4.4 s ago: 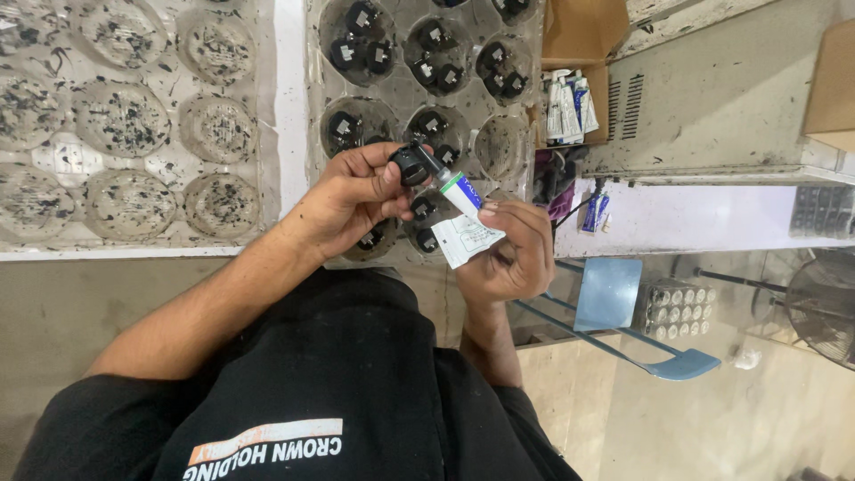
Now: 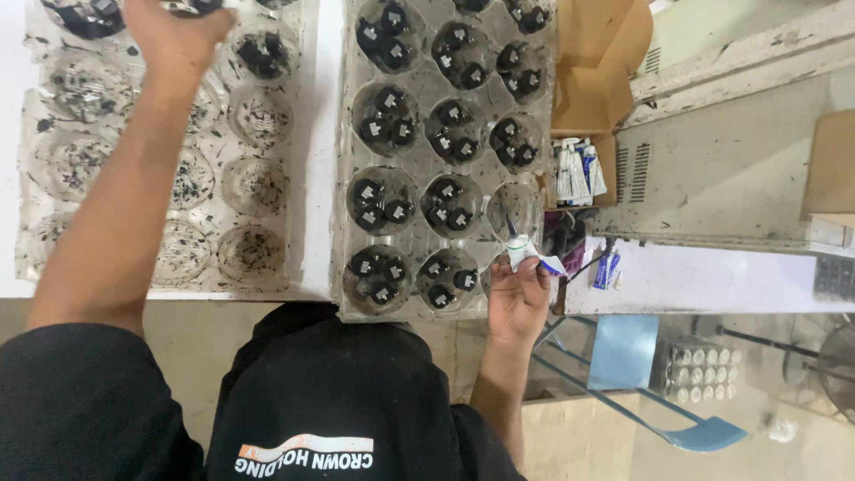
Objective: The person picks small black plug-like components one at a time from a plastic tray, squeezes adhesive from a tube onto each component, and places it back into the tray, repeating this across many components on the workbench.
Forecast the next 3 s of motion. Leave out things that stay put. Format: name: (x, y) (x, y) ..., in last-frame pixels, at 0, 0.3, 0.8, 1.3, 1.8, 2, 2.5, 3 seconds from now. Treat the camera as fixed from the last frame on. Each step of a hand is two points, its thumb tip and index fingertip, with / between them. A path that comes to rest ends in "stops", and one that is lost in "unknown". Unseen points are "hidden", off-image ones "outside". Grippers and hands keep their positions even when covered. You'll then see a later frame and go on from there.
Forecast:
white and blue adhesive tube: (522, 253) (526, 229) (541, 220) (545, 232) (552, 234) (554, 237) (547, 239) (568, 243)
small black plug component: (198, 5) (369, 99) (478, 167) (497, 172) (498, 178) (498, 186) (494, 187) (499, 202)
left hand: (247, 9)/outside (384, 115)/(378, 78) (496, 188)/(495, 146) (501, 196)/(507, 155) (499, 200)/(510, 162) (499, 208)/(512, 166) (500, 211)/(507, 169) (503, 218)/(502, 189)
right hand: (532, 264)/(532, 258) (532, 240)/(540, 231) (540, 226)/(563, 222) (537, 239)/(566, 236) (547, 239)/(573, 239) (549, 240)/(574, 241) (555, 244)/(570, 247) (557, 250)/(585, 252)

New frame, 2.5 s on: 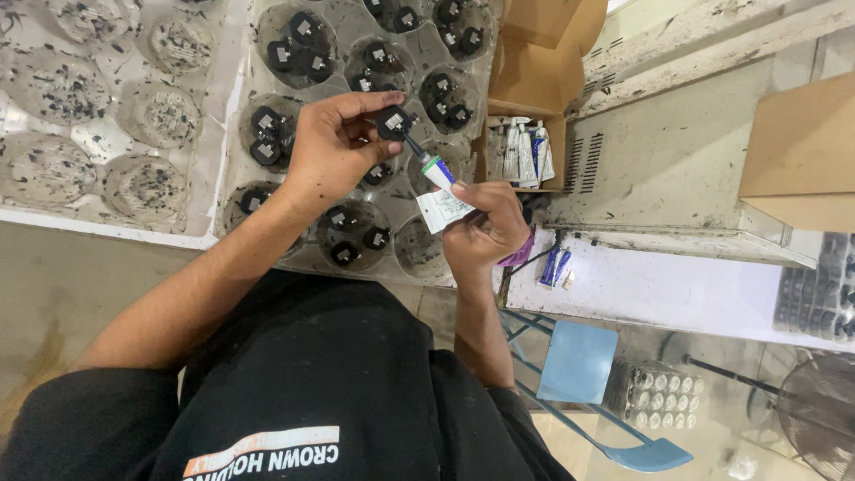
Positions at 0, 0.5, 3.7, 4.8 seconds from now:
white and blue adhesive tube: (441, 183) (459, 185) (443, 214) (321, 195)
small black plug component: (393, 123) (402, 144) (420, 152) (420, 152)
left hand: (398, 150)/(402, 100) (400, 159)/(405, 129) unknown
right hand: (453, 193)/(461, 191) (450, 196)/(474, 195) (439, 222)/(459, 218) (320, 200)/(338, 202)

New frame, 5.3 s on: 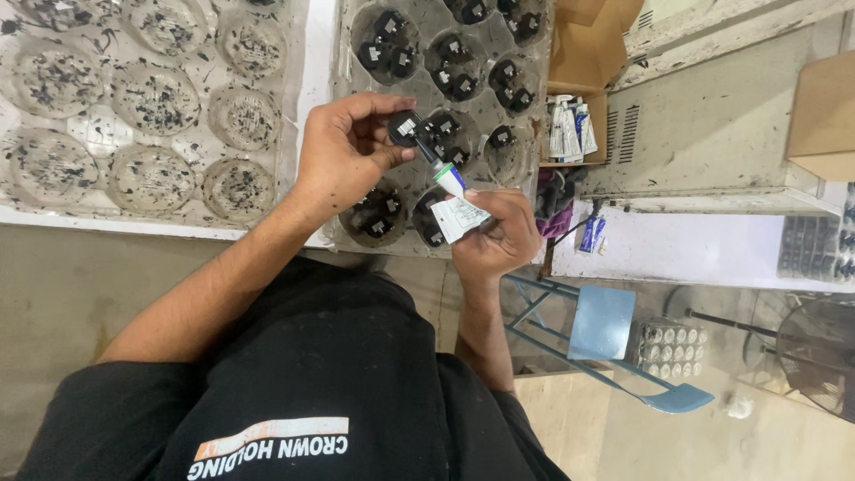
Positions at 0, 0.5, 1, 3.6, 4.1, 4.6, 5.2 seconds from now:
white and blue adhesive tube: (454, 190) (462, 187) (461, 192) (517, 214) (486, 210) (557, 197) (480, 196)
small black plug component: (405, 127) (413, 141) (411, 156) (510, 174) stops
left hand: (407, 153)/(414, 106) (411, 156)/(416, 126) (405, 165)/(419, 150) unknown
right hand: (451, 194)/(473, 195) (456, 197)/(481, 194) (455, 198)/(482, 199) (514, 221)/(534, 222) (485, 213)/(503, 215) (559, 208)/(561, 206) (467, 198)/(497, 201)

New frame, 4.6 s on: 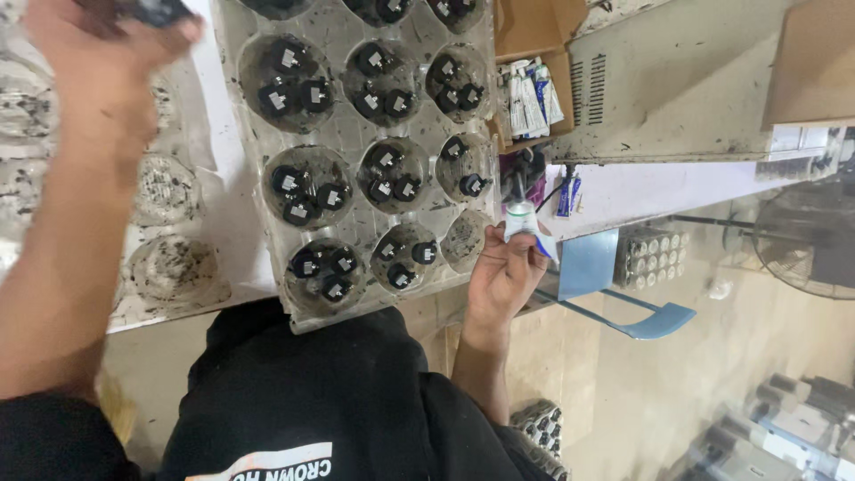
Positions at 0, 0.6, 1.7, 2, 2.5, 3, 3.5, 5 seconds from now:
white and blue adhesive tube: (524, 223) (437, 282) (407, 294) (422, 287) (421, 284) (431, 278) (581, 278) (511, 255)
small black plug component: hidden (377, 219) (342, 237) (352, 247) (359, 249) (370, 246) (438, 179) (452, 181)
right hand: (527, 238)/(530, 232) (423, 283)/(456, 290) (399, 300)/(424, 302) (409, 290)/(438, 296) (411, 288)/(438, 292) (427, 286)/(454, 283) (577, 277)/(598, 283) (505, 260)/(529, 259)

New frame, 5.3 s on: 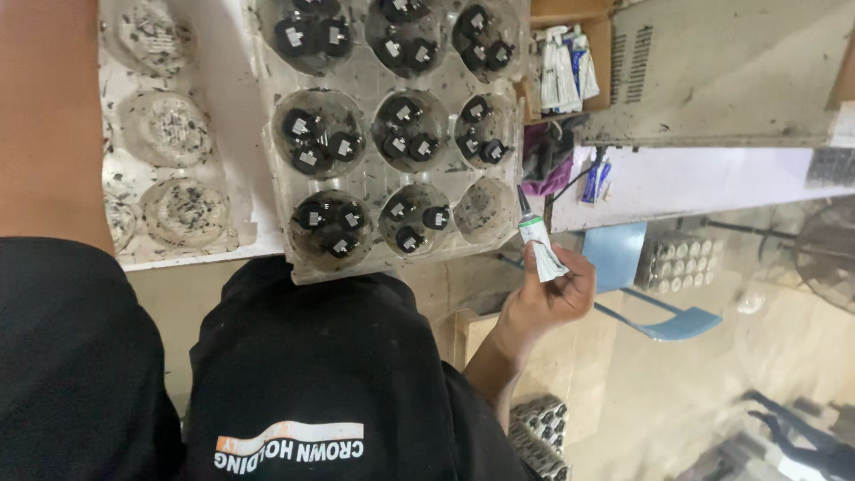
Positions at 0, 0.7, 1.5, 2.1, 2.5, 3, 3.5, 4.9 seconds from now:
white and blue adhesive tube: (538, 242) (496, 189) (417, 231) (417, 224) (415, 228) (424, 225) (413, 213) (593, 252)
small black plug component: hidden hidden (332, 153) (344, 149) (343, 144) (347, 152) (354, 160) (475, 192)
right hand: (530, 247)/(555, 253) (506, 204)/(516, 186) (406, 231)/(441, 241) (405, 226)/(435, 233) (402, 228)/(432, 236) (411, 225)/(442, 232) (401, 214)/(434, 219) (588, 253)/(609, 257)

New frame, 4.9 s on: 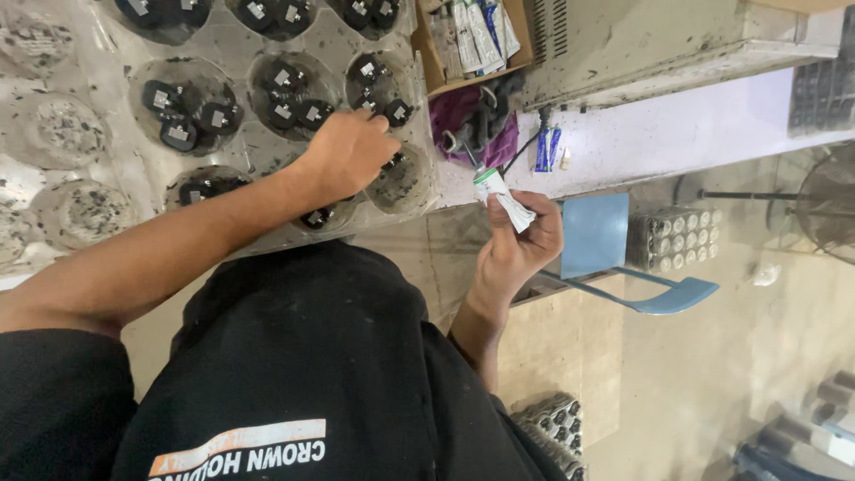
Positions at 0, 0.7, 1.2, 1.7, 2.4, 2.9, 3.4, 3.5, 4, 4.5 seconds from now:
white and blue adhesive tube: (500, 195) (438, 141) (390, 166) (325, 158) (223, 184) (224, 196) (213, 196) (209, 194) (230, 187) (253, 195)
small black plug component: (390, 159) (378, 145) stops
small black plug component: hidden hidden hidden hidden (142, 102) (154, 125) (153, 125) (163, 129) (206, 151) (205, 158)
right hand: (495, 196)/(517, 198) (437, 147)/(459, 141) (396, 168)/(409, 154) (327, 169)/(344, 147) (217, 189)/(228, 186) (221, 198)/(231, 197) (216, 201)/(218, 197) (216, 199)/(216, 192) (240, 189)/(239, 185) (262, 201)/(258, 192)

